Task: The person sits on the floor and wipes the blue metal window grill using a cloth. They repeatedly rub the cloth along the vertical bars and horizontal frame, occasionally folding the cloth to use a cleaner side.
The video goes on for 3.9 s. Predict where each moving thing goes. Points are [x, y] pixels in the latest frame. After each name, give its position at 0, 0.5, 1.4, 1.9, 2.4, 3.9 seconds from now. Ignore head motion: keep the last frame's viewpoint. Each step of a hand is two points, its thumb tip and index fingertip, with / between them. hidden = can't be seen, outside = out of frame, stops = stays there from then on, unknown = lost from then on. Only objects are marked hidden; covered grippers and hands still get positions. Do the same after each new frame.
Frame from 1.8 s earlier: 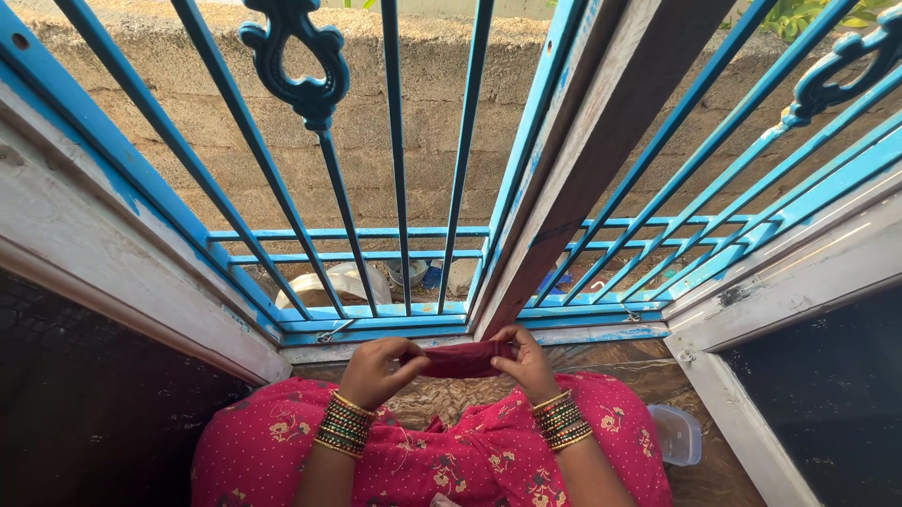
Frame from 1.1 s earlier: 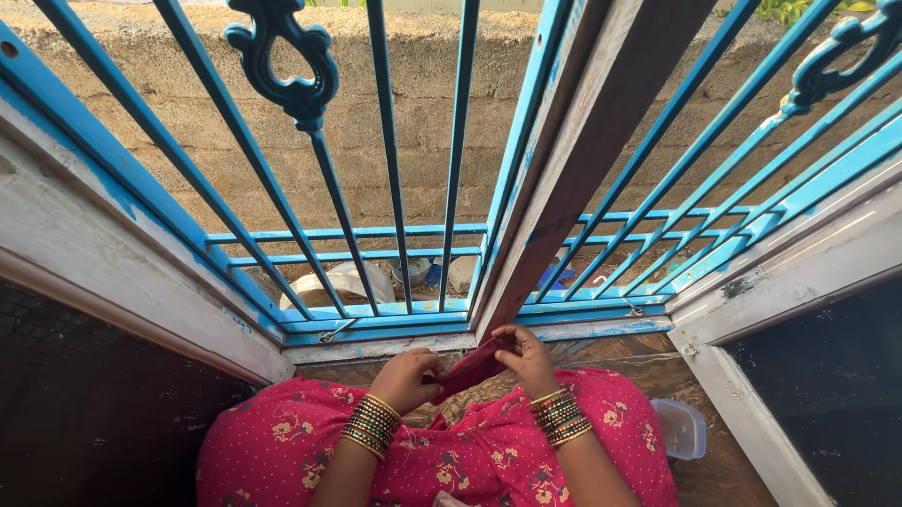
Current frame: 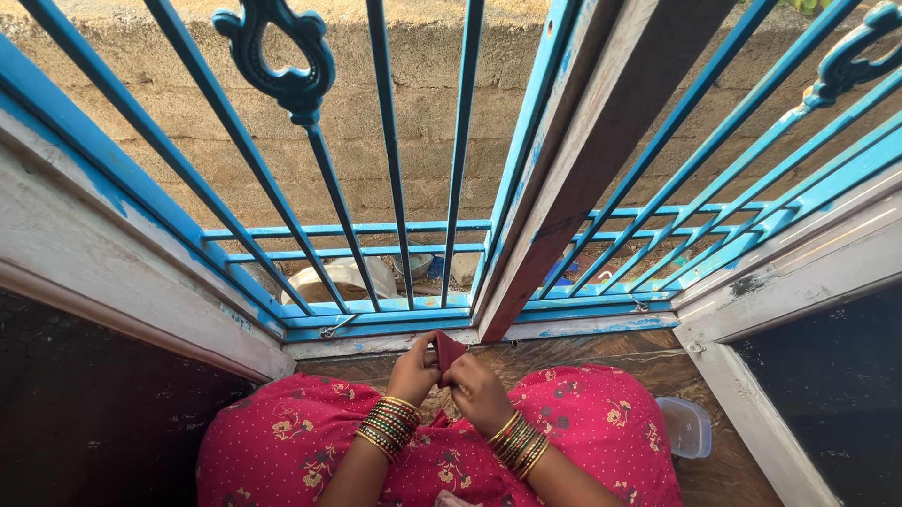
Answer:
maroon cloth: [448, 352] [445, 340] [510, 359] [498, 382] [471, 372] [454, 375]
left hand: [439, 371]/[435, 334] [440, 360]/[425, 315] [450, 433]/[428, 424] [455, 448]/[443, 436] [453, 450]/[456, 434] [386, 336]/[368, 327]
right hand: [454, 387]/[449, 382] [473, 360]/[473, 352] [516, 362]/[520, 347] [509, 384]/[511, 360] [469, 365]/[470, 354] [459, 373]/[457, 355]

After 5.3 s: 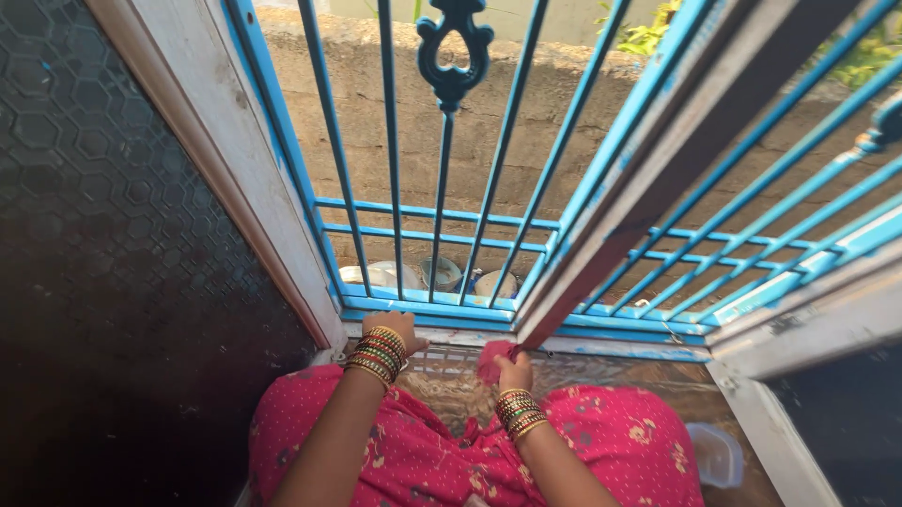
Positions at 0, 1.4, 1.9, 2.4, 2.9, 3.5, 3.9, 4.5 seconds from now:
maroon cloth: [493, 359] [431, 316] [482, 313] [481, 311] [480, 309] [450, 308] [450, 313] [478, 317]
left hand: [430, 345]/[407, 326] [418, 297]/[385, 271] [382, 267]/[377, 263] [364, 253]/[392, 257] [369, 251]/[393, 252] [391, 258]/[392, 251] [406, 260]/[399, 253] [404, 256]/[403, 251]
right hand: [496, 353]/[504, 345] [385, 341]/[408, 310] [453, 323]/[495, 303] [346, 319]/[362, 304] [462, 309]/[482, 301] [449, 329]/[457, 310] [439, 332]/[450, 313] [473, 329]/[490, 303]

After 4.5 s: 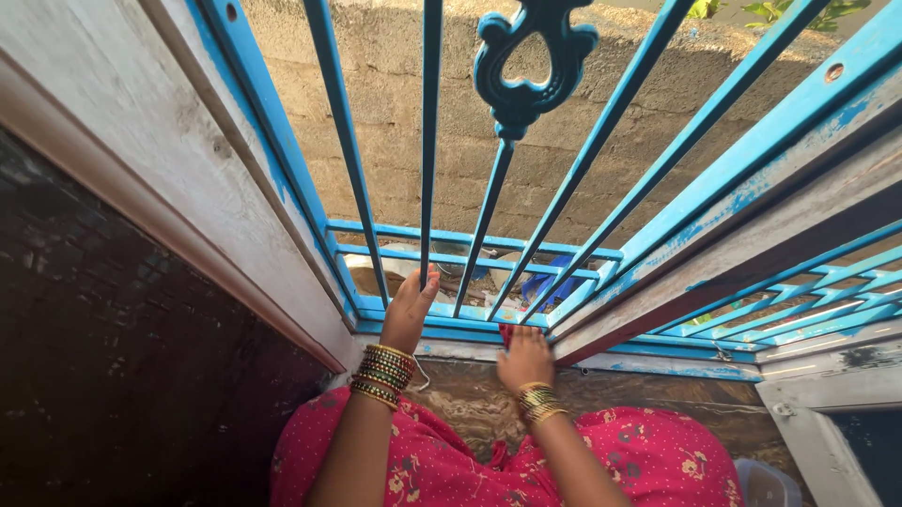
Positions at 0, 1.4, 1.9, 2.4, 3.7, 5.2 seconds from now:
maroon cloth: [509, 334] hidden [469, 324] [361, 317] [507, 332] [469, 323]
left hand: [436, 277]/[433, 267] [353, 266]/[396, 263] [402, 279]/[413, 260] [482, 292]/[406, 260] [556, 473]/[547, 424] [433, 299]/[411, 274]
right hand: [502, 347]/[522, 319] [370, 332]/[376, 320] [466, 334]/[475, 311] [365, 328]/[364, 311] [496, 355]/[515, 324] [432, 358]/[444, 322]

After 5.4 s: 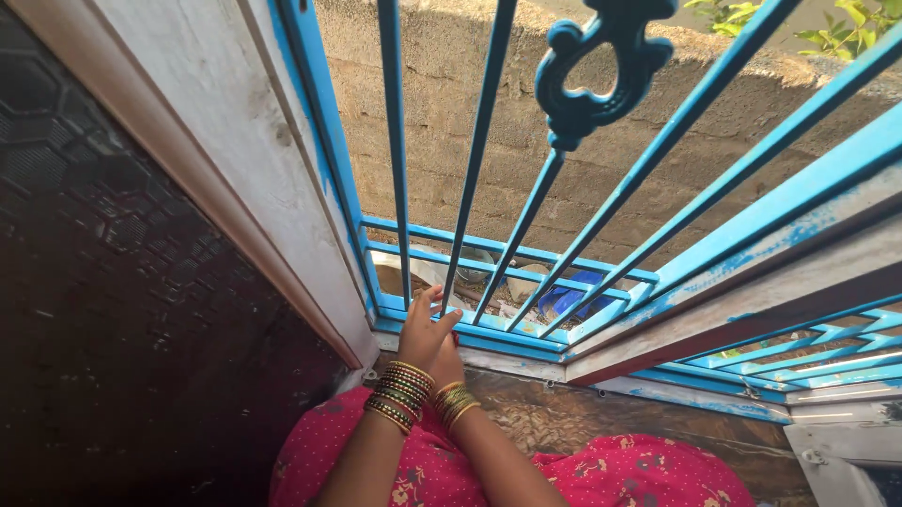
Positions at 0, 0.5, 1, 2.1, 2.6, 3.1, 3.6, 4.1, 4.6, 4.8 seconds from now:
maroon cloth: [454, 339] [535, 355] [466, 342] [429, 346] [402, 331] [393, 331] [388, 325] [383, 324] stops
left hand: [458, 313]/[440, 288] [462, 316]/[445, 295] [448, 304]/[439, 286] [538, 388]/[513, 323] [527, 347]/[517, 318] [533, 339]/[526, 325] [536, 353]/[529, 341] stops
right hand: [416, 349]/[428, 332] [541, 357]/[543, 346] [444, 366]/[445, 345] [438, 346]/[436, 330] [409, 343]/[403, 334] [403, 336]/[404, 331] [394, 334]/[392, 328] [386, 333]/[382, 322] [388, 325]/[386, 314] [382, 337]/[376, 327]

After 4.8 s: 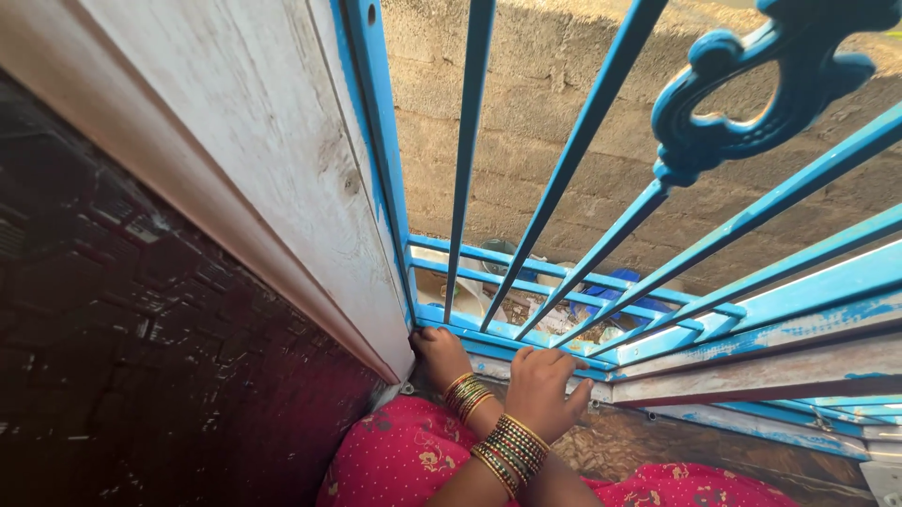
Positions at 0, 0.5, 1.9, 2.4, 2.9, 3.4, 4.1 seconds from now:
maroon cloth: [416, 339] [417, 342] hidden [525, 368] [577, 392] hidden hidden
left hand: [589, 384]/[583, 372] [590, 386]/[583, 371] [583, 381]/[573, 365] [514, 331]/[500, 327] [489, 313]/[481, 307] [497, 310]/[501, 298] [504, 317]/[499, 296]
right hand: [417, 352]/[412, 341] [431, 350]/[420, 334] [565, 376]/[551, 359] [521, 382]/[518, 366] [584, 391]/[585, 389] [463, 374]/[469, 366] [577, 398]/[577, 396]

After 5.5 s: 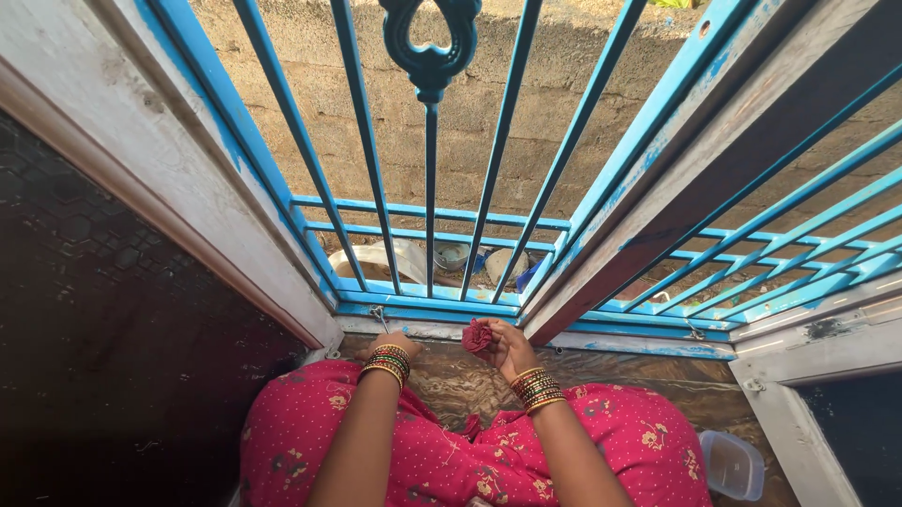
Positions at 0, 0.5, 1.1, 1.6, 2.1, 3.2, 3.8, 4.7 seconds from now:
maroon cloth: [478, 337] [497, 329] [416, 319] [350, 311] [387, 312] [401, 325] [392, 311] [437, 321]
metal window hook: [383, 323] [385, 313] [389, 297] [380, 282] [383, 286] [392, 313] [406, 326] [397, 314]
left hand: [421, 344]/[399, 340] [416, 322]/[406, 325] [426, 281]/[432, 281] [438, 260]/[433, 260] [448, 277]/[434, 275] [451, 362]/[426, 349] [423, 379]/[424, 350] [459, 348]/[436, 328]
right hand: [494, 327]/[481, 321] [491, 332]/[495, 320] [412, 334]/[409, 317] [360, 323]/[348, 314] [400, 314]/[391, 300] [406, 330]/[408, 327] [395, 318]/[399, 313] [439, 326]/[439, 323]

